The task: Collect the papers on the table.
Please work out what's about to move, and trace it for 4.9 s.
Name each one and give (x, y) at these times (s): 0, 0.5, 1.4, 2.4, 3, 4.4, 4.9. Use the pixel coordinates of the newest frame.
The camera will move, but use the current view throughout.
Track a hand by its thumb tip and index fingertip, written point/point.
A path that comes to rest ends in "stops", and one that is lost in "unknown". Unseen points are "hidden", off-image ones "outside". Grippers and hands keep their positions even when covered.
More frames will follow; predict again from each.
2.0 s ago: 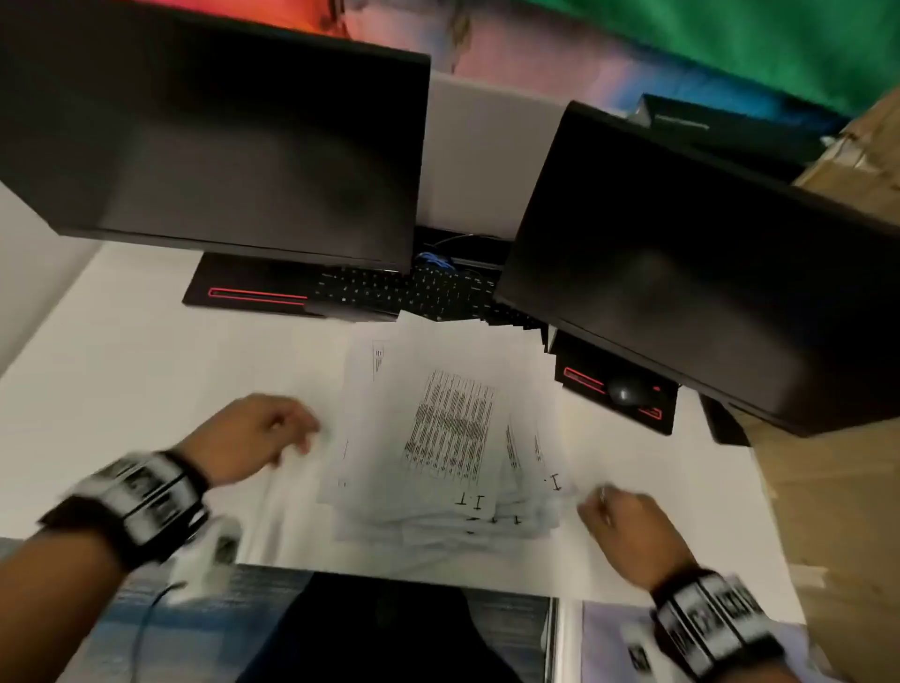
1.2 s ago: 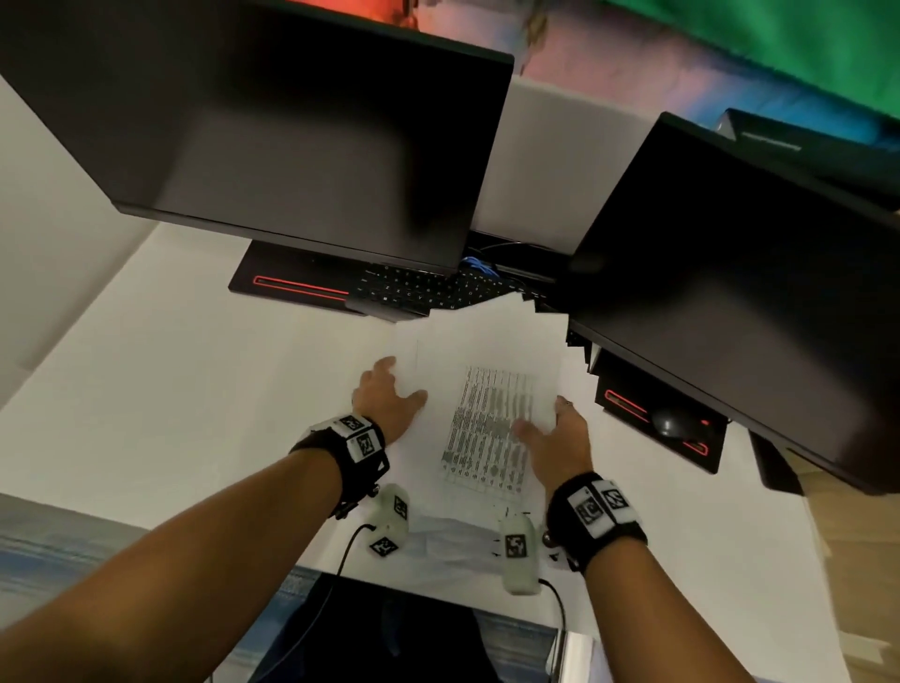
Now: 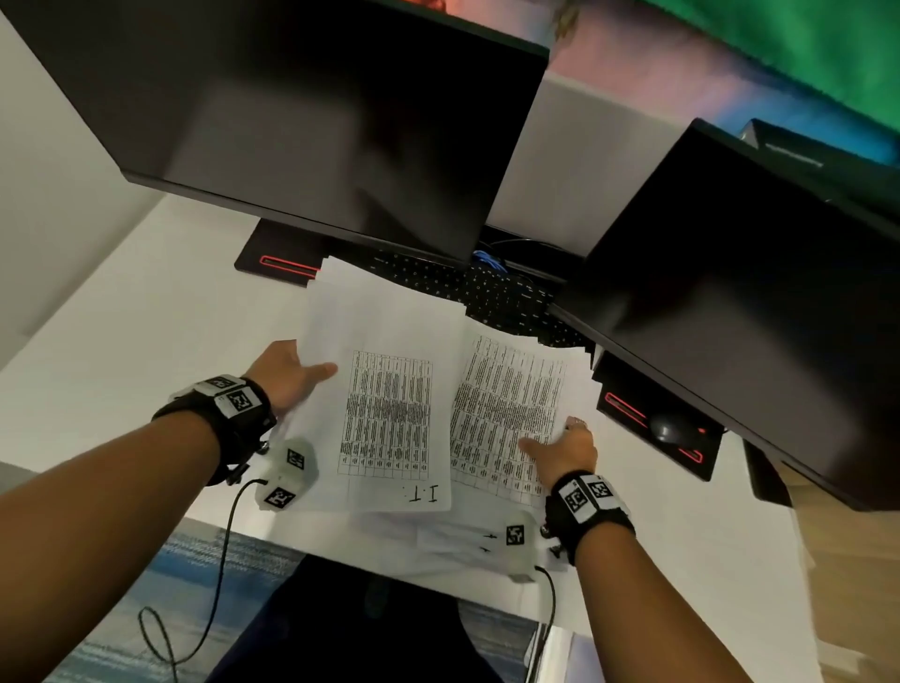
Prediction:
stack of printed white papers: (382, 394) (397, 417) (382, 381) (468, 362) (381, 368) (447, 401) (432, 366)
left hand: (338, 364)/(318, 380) (355, 380)/(345, 388) (323, 370)/(309, 380) (371, 370)/(364, 388) (332, 375)/(325, 359) (354, 345)/(351, 375) (372, 382)/(374, 359)
right hand: (523, 438)/(569, 423) (600, 341)/(630, 321) (509, 448)/(556, 430) (562, 362)/(579, 343) (493, 459)/(552, 432) (530, 405)/(543, 395) (490, 411)/(536, 399)

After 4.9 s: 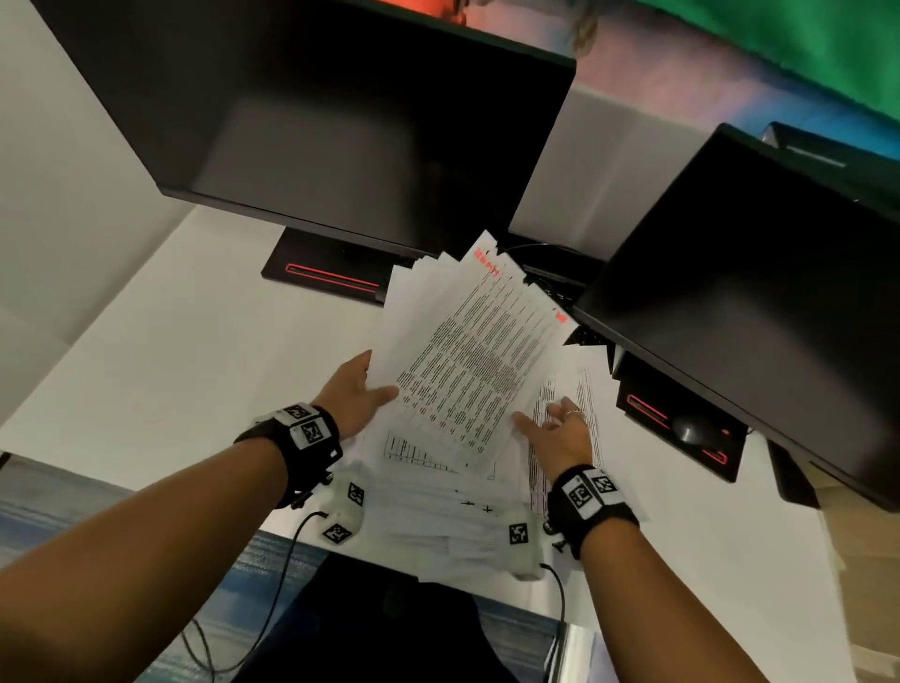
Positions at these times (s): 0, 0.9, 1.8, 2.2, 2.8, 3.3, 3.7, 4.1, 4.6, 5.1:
stack of printed white papers: (457, 369) (477, 347) (469, 320) (392, 363) (402, 420) (423, 416) (396, 391) (407, 391) (417, 396) (408, 413)
left hand: (399, 385)/(400, 362) (428, 358)/(417, 320) (400, 292)/(396, 300) (342, 328)/(337, 336) (362, 386)/(343, 392) (370, 399)/(360, 387) (342, 374)/(332, 375) (353, 377)/(352, 371) (361, 380)/(359, 375) (364, 401)/(362, 392)
right hand: (514, 413)/(559, 401) (528, 371)/(545, 344) (518, 418)/(597, 409) (517, 449)/(570, 438) (606, 344)/(625, 331) (509, 454)/(541, 429) (503, 459)/(574, 436) (574, 452)/(584, 446) (555, 463)/(579, 454) (650, 329)/(661, 329)

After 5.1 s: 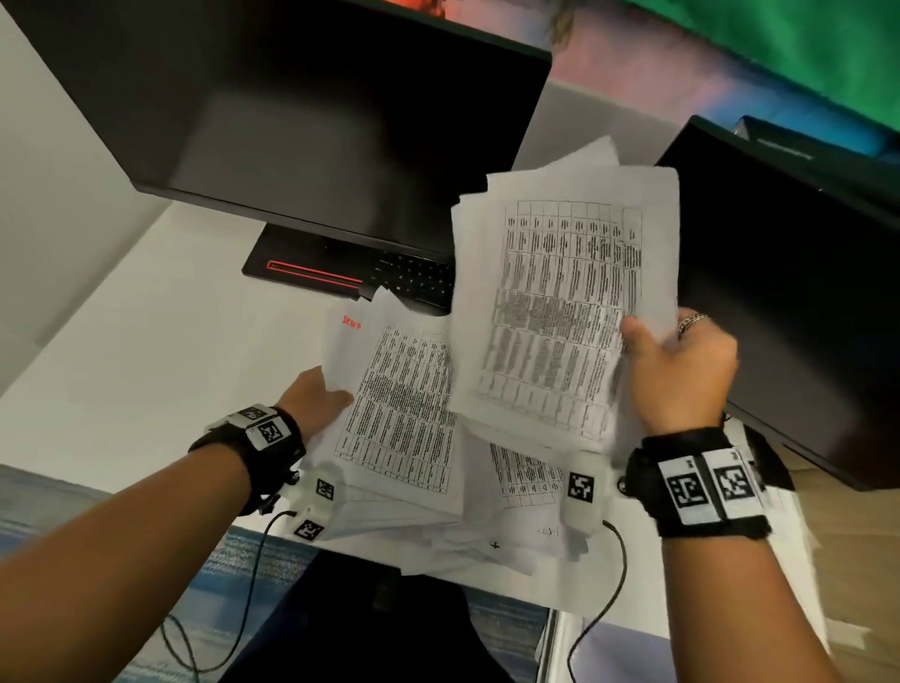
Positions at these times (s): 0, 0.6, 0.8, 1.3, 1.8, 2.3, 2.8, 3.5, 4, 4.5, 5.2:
stack of printed white papers: (394, 408) (425, 402) (452, 393) (394, 411) (387, 412) (414, 402) (394, 395) (383, 396) (421, 404) (397, 358) (440, 341)
left hand: (349, 397)/(347, 388) (356, 388)/(360, 384) (363, 388)/(366, 389) (342, 398)/(334, 394) (331, 398)/(325, 384) (322, 382)/(318, 392) (329, 396)/(323, 389) (324, 392)/(313, 374) (313, 349)/(329, 381) (335, 361)/(331, 331) (393, 341)/(371, 300)
right hand: (629, 318)/(640, 318) (560, 327)/(576, 305) (522, 397)/(532, 377) (519, 458)/(580, 446) (561, 423)/(564, 429) (513, 391)/(533, 370) (533, 457)/(573, 456) (679, 325)/(691, 318) (502, 391)/(517, 381) (456, 393)/(491, 369) (487, 352)/(510, 323)

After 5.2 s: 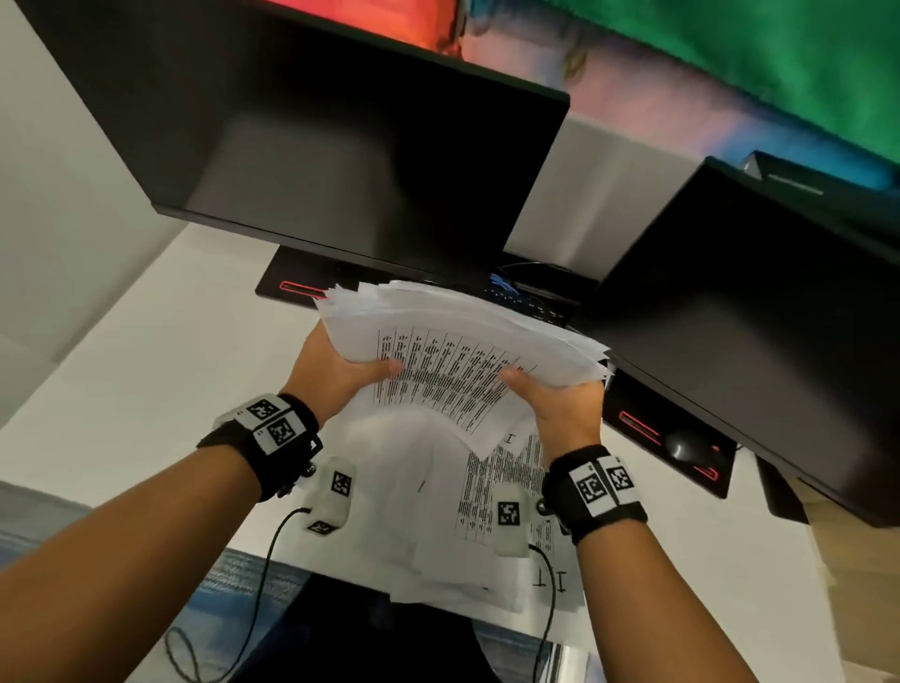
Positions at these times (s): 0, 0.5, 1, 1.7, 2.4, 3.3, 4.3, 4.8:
stack of printed white papers: (453, 369) (458, 365) (381, 361) (374, 426) (393, 435) (394, 432) (432, 437) (417, 435)
left hand: (406, 367)/(384, 325) (406, 371)/(400, 354) (335, 354)/(330, 369) (340, 418)/(316, 432) (356, 400)/(333, 402) (340, 419)/(326, 408) (331, 379)/(330, 409) (359, 417)/(319, 406)
right hand: (500, 381)/(523, 352) (505, 380)/(531, 366) (539, 488)/(603, 477) (642, 353)/(663, 340) (463, 438)/(477, 416) (535, 475)/(567, 477) (500, 433)/(530, 411) (488, 449)/(500, 438)

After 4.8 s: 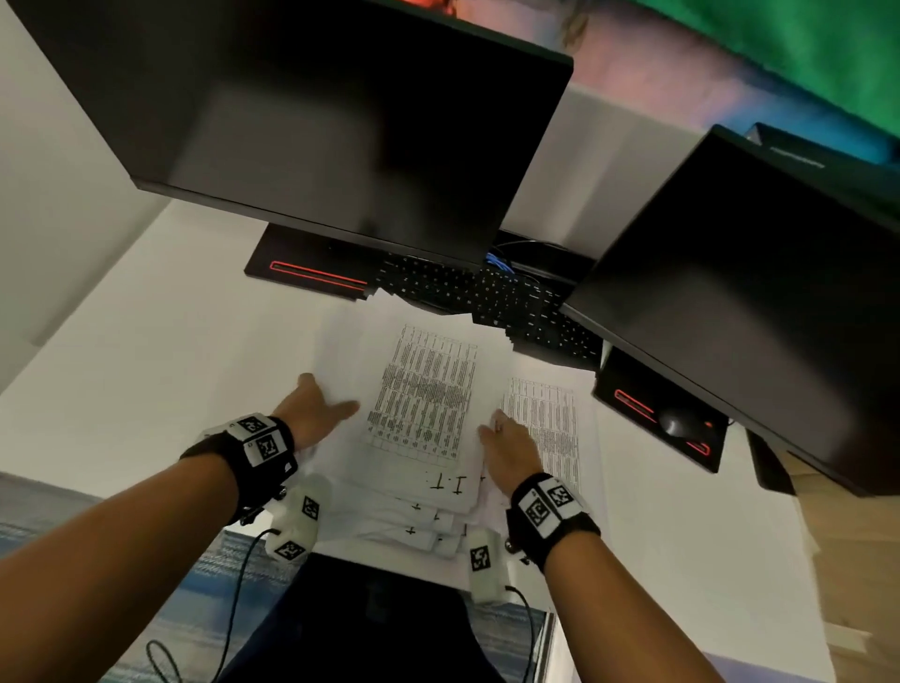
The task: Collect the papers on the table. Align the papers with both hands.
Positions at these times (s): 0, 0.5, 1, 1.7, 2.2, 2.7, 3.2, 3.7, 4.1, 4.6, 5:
stack of printed white papers: (415, 415) (398, 411) (400, 413) (457, 416) (449, 419) (448, 432) (453, 423) (456, 426) (500, 328) (489, 355) (490, 365)
left hand: (356, 399)/(314, 388) (325, 407)/(292, 389) (331, 411)/(300, 396) (408, 353)/(375, 345) (391, 335)/(367, 337) (394, 384)/(364, 386) (388, 359)/(387, 385) (420, 381)/(394, 372) (427, 310)/(415, 283) (418, 313)/(413, 299) (440, 308)/(405, 265)
right hand: (486, 429)/(497, 418) (547, 444)/(574, 451) (640, 322)/(644, 335) (514, 386)/(555, 369) (518, 389)/(534, 366) (504, 432)/(538, 410) (494, 431)/(523, 400) (498, 426)/(540, 398) (555, 354)/(575, 332) (550, 362)/(567, 342) (548, 373)/(579, 338)

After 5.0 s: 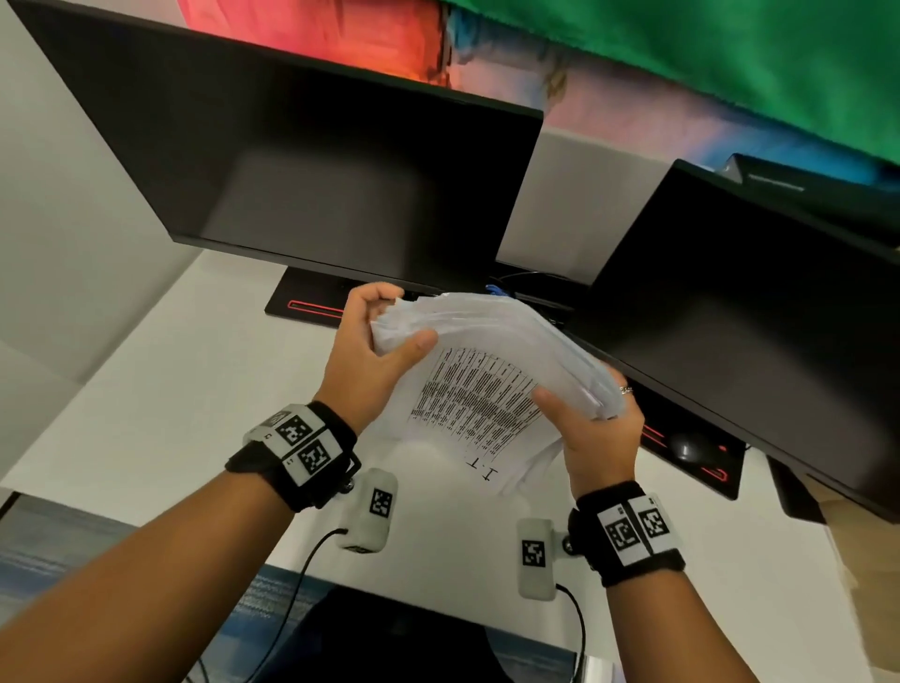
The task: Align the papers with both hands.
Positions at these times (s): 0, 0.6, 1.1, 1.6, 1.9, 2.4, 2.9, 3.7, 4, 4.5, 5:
stack of printed white papers: (481, 387) (489, 382) (476, 385) (483, 376) (481, 379) (482, 372) (481, 391) (487, 345) (470, 371) (471, 352) (470, 362)
left hand: (429, 335)/(400, 297) (430, 376)/(400, 304) (424, 373)/(399, 336) (363, 280)/(394, 267) (422, 374)/(392, 310) (437, 330)/(432, 319) (437, 369)/(429, 337) (426, 339)/(419, 329) (416, 354)/(403, 341) (405, 298)/(386, 286) (418, 339)/(409, 312)
right hand: (539, 395)/(569, 361) (540, 397)/(562, 377) (525, 405)/(559, 369) (528, 397)/(549, 366) (532, 394)/(551, 364) (538, 384)/(553, 367) (530, 392)/(554, 367) (538, 378)/(533, 368) (521, 389)/(539, 370) (550, 333)/(571, 323) (526, 370)/(537, 361)

